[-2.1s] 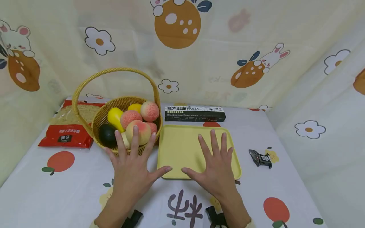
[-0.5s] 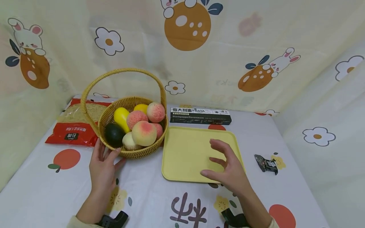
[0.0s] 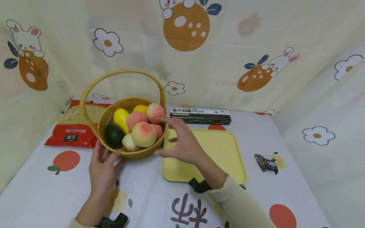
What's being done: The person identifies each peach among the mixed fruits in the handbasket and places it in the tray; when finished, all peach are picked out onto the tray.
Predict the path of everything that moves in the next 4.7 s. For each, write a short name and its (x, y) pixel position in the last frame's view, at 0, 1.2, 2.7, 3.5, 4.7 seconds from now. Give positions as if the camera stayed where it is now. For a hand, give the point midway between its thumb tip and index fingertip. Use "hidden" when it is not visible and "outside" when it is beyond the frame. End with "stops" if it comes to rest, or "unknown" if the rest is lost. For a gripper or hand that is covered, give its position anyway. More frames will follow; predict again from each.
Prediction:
yellow peach with red blush: (144, 134) (143, 132) (184, 130) (177, 132) (176, 132)
right hand: (164, 136) (146, 131) (187, 124) (178, 131) (177, 131)

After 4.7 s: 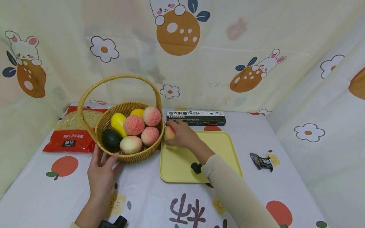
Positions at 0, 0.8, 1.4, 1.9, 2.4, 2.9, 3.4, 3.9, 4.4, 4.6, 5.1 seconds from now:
pink and cream peach: (152, 117) (152, 117) (152, 117) (152, 118) (152, 119) (151, 120) (158, 124) (184, 121) (201, 128) (201, 132) (193, 137)
right hand: (173, 133) (181, 117) (151, 118) (151, 118) (152, 120) (156, 122) (162, 122) (190, 116) (205, 123) (204, 127) (195, 132)

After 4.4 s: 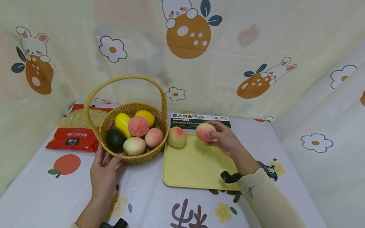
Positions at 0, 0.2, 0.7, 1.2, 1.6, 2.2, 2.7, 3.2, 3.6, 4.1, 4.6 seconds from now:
pink and cream peach: (206, 132) (205, 137) (197, 141) stops
right hand: (210, 128) (209, 132) (200, 136) (199, 133) (200, 131) (200, 133) (199, 131) (202, 131) (209, 130) (182, 125) (147, 124)

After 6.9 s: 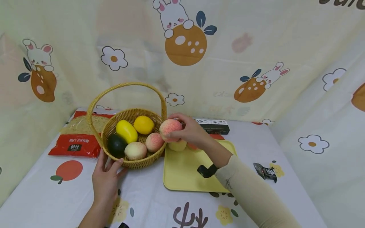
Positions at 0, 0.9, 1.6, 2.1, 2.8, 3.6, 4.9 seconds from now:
deep pink peach: (171, 130) (210, 146) (218, 142) (218, 141) (214, 141) stops
right hand: (173, 127) (213, 142) (219, 139) (219, 136) (215, 138) (215, 137) (221, 135)

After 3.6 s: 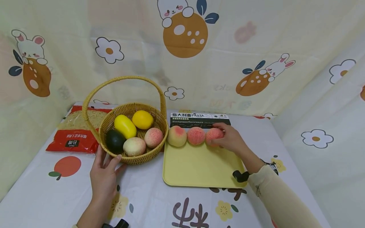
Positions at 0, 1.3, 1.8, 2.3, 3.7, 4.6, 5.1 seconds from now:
pink and cream peach: (153, 137) (153, 137) (153, 137) (153, 137) (151, 137) (146, 128) (153, 129)
right hand: (216, 133) (222, 131) (184, 129) (162, 130) (155, 140) (146, 128) (155, 126)

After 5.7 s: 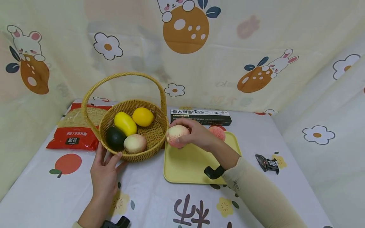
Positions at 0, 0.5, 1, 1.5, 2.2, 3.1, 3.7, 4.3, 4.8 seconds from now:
pink and cream peach: (178, 136) (185, 147) (183, 154) (177, 157) (174, 157) stops
right hand: (179, 134) (185, 146) (183, 153) (179, 157) (174, 157) (188, 143) (190, 126) (149, 132) (139, 138)

